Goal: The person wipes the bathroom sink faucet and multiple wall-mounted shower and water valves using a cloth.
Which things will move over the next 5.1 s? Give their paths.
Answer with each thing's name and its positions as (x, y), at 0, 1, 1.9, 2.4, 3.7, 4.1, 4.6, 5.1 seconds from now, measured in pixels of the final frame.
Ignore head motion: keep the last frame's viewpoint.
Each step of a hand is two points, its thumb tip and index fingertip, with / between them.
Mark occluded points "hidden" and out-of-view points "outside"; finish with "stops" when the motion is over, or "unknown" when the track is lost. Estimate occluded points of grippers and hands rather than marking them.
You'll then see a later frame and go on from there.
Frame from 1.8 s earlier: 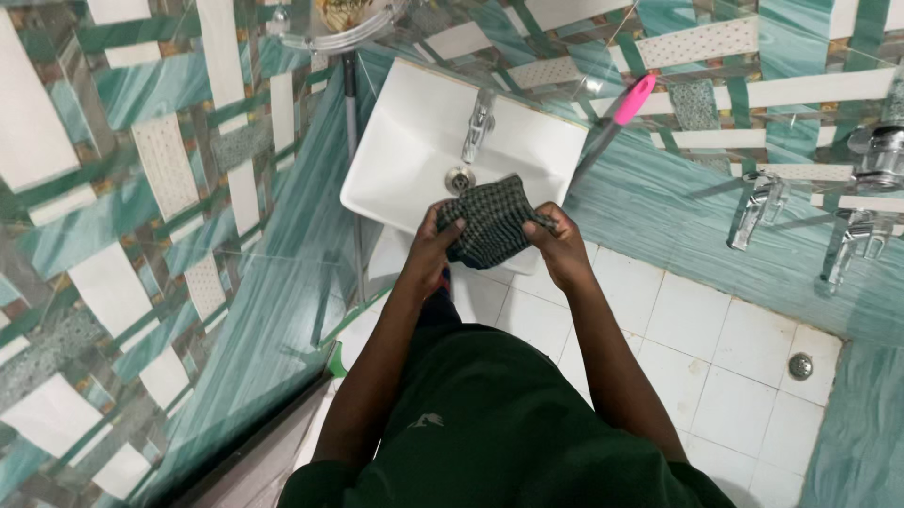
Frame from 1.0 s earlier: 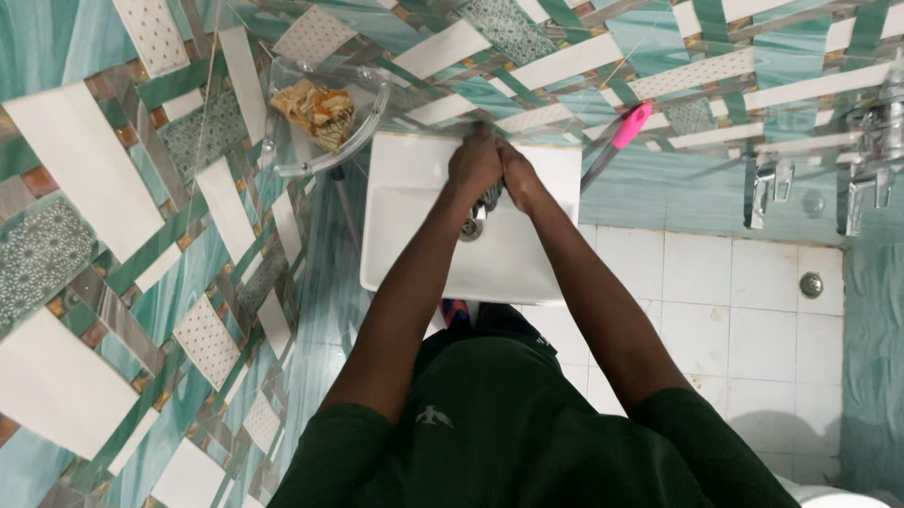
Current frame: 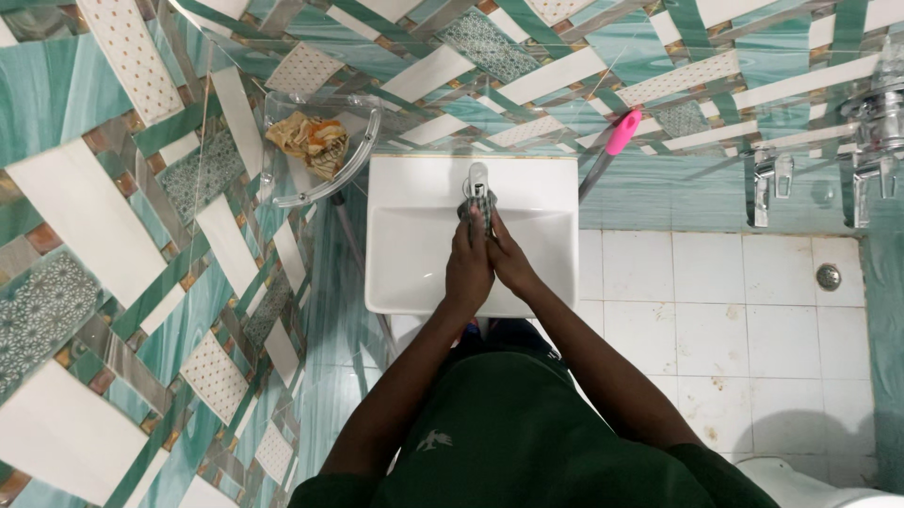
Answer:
dark green checkered cloth: (479, 212) (495, 234) (511, 218) (498, 149) (479, 241) (478, 223) (488, 244) (485, 238)
left hand: (484, 248)/(474, 209) (490, 208)/(473, 192) (502, 224)/(484, 194) (513, 170)/(492, 140) (478, 233)/(477, 219) (461, 202)/(443, 183) (469, 206)/(457, 184) (478, 202)/(469, 194)
right hand: (486, 238)/(491, 204) (491, 195)/(487, 197) (518, 208)/(512, 204) (511, 163)/(496, 149) (498, 216)/(497, 227) (501, 194)/(509, 199) (485, 204)/(477, 206) (487, 204)/(486, 200)

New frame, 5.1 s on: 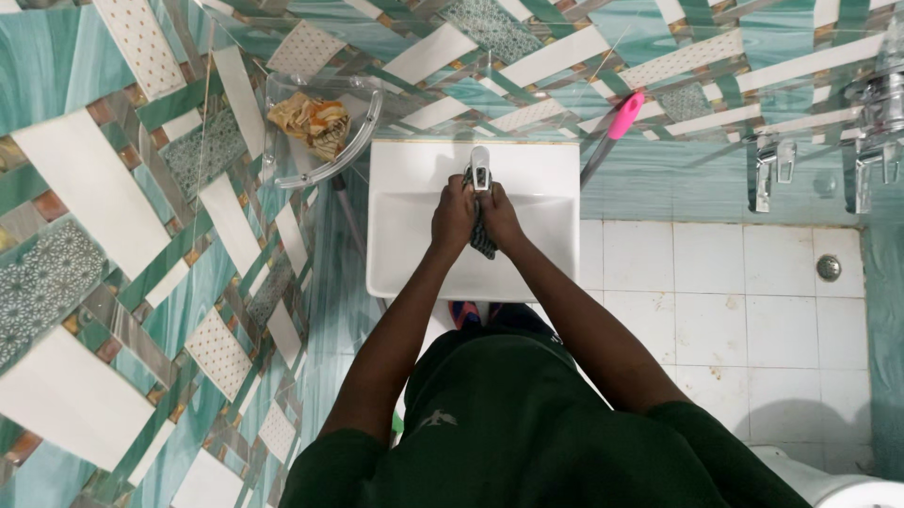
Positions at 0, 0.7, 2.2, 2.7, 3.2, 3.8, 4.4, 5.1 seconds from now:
dark green checkered cloth: (480, 230) (480, 139) (479, 205) (484, 218) (480, 224) (477, 141) (481, 158) (484, 206)
left hand: (472, 194)/(464, 187) (487, 154)/(468, 133) (484, 226)/(467, 198) (478, 219)/(460, 188) (475, 229)/(461, 218) (492, 167)/(471, 161) (494, 193)/(465, 160) (491, 229)/(471, 198)
right hand: (482, 196)/(481, 193) (485, 149)/(491, 138) (482, 211)/(490, 184) (481, 206)/(481, 197) (482, 225)/(487, 212) (492, 163)/(491, 150) (489, 189)/(494, 164) (487, 212)/(491, 192)

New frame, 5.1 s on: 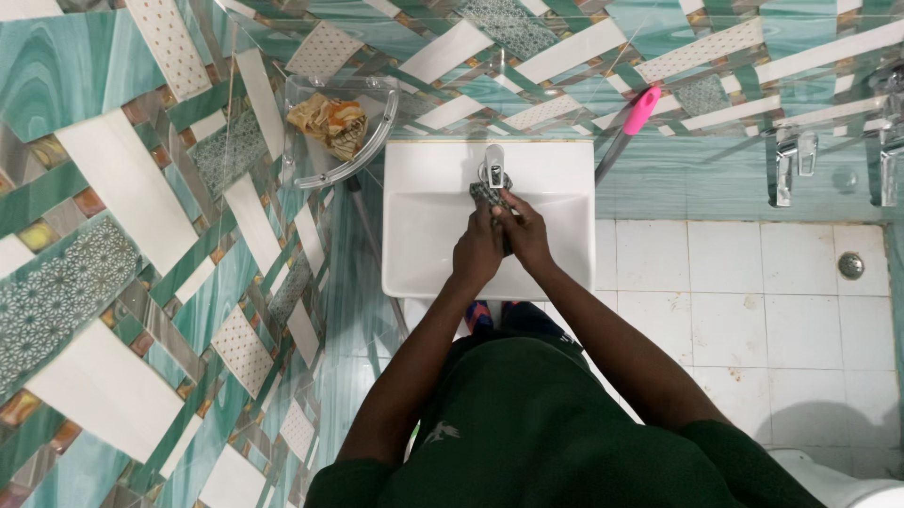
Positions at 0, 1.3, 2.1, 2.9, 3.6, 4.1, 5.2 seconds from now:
dark green checkered cloth: (493, 205) (481, 150) (478, 124) (504, 251) (675, 307) (734, 206) (726, 190)
left hand: (500, 228)/(479, 197) (500, 179)/(476, 144) (503, 148)/(478, 121) (514, 260)/(503, 231) (654, 311)/(663, 286) (703, 216)/(710, 195) (734, 149)/(719, 126)
right hand: (495, 211)/(499, 190) (500, 171)/(515, 149) (494, 132)/(482, 123) (516, 255)/(508, 236) (711, 304)/(681, 296) (784, 209)/(771, 197) (748, 139)/(728, 132)

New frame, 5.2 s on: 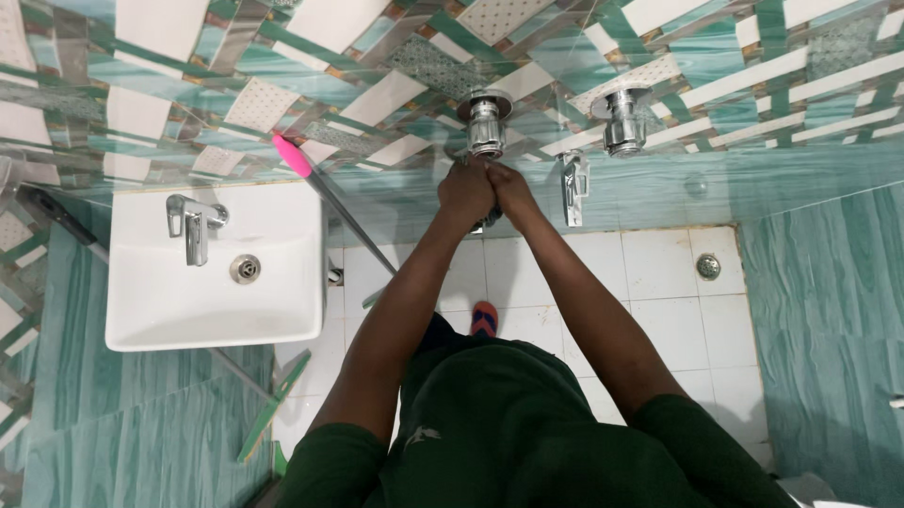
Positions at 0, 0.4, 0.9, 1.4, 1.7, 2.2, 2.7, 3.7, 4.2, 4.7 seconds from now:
dark green checkered cloth: (487, 217) (468, 180) (482, 220) (483, 227) (485, 219) (488, 185) (488, 202) (483, 183) (482, 165) (489, 218)
left hand: (488, 175)/(474, 153) (478, 205)/(460, 169) (483, 211)/(461, 171) (483, 198)/(473, 176) (480, 196)/(465, 168) (488, 207)/(465, 168) (483, 159)/(464, 149) (481, 176)/(462, 174) (485, 172)/(458, 149) (489, 208)/(453, 183)
right hand: (490, 166)/(479, 159) (480, 197)/(483, 163) (482, 196)/(483, 181) (483, 189)/(477, 187) (486, 184)/(480, 170) (498, 185)/(499, 165) (484, 148)/(475, 147) (478, 169)/(487, 177) (482, 164)/(488, 163) (482, 202)/(487, 191)

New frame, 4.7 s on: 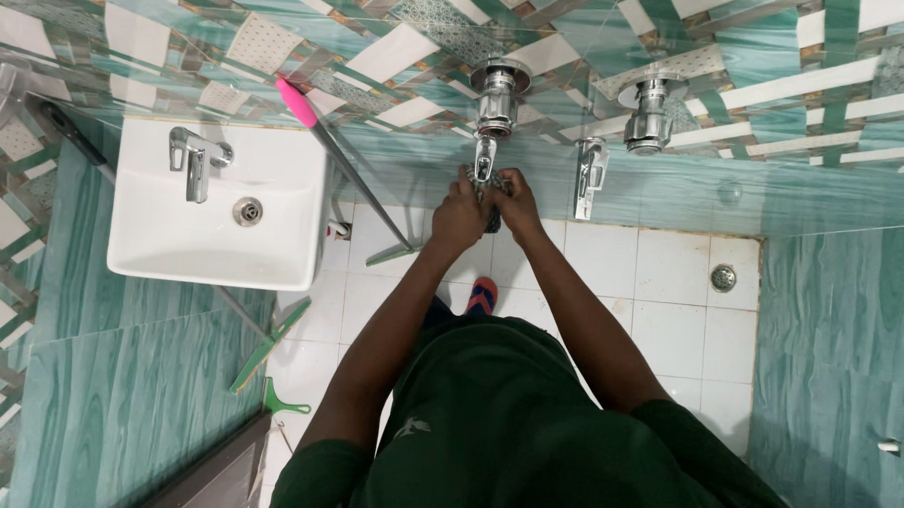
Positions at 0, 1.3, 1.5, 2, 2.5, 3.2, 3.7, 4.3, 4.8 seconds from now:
dark green checkered cloth: (490, 209) (483, 219) (477, 230) (534, 231) (591, 209) (597, 212) (591, 207) (587, 194) (587, 233)
left hand: (491, 198)/(459, 168) (484, 197)/(461, 161) (473, 228)/(456, 197) (531, 242)/(520, 191) (610, 159)/(591, 132) (606, 167)/(582, 136) (601, 163)/(577, 130) (589, 218)/(569, 206) (593, 204)/(574, 179)
right hand: (487, 192)/(494, 181) (481, 177)/(471, 188) (476, 208)/(474, 216) (560, 218)/(568, 216) (608, 150)/(597, 152) (601, 161)/(605, 170) (603, 151)/(595, 155) (590, 206)/(596, 183) (586, 194)/(579, 181)

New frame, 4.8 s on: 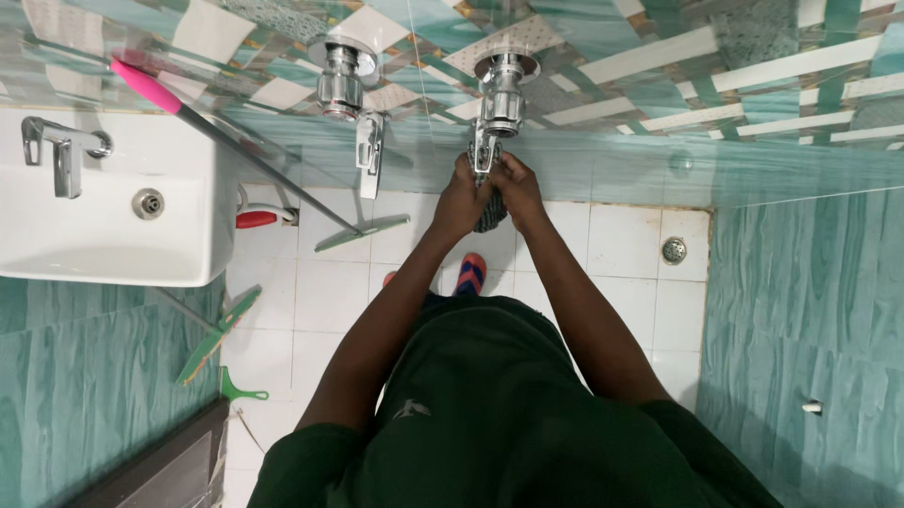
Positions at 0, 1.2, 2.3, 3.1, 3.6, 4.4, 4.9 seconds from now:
dark green checkered cloth: (490, 210) (488, 155) (478, 147) (498, 166) (479, 115) (492, 212) (486, 211)
left hand: (490, 181)/(472, 154) (498, 174)/(472, 115) (485, 181)/(468, 161) (503, 160)/(484, 111) (497, 168)/(487, 122) (490, 181)/(464, 150) (484, 175)/(470, 152)
right hand: (488, 170)/(483, 155) (499, 135)/(539, 112) (483, 161)/(502, 128) (507, 125)/(494, 140) (511, 132)/(487, 145) (490, 167)/(488, 180) (486, 169)/(483, 176)

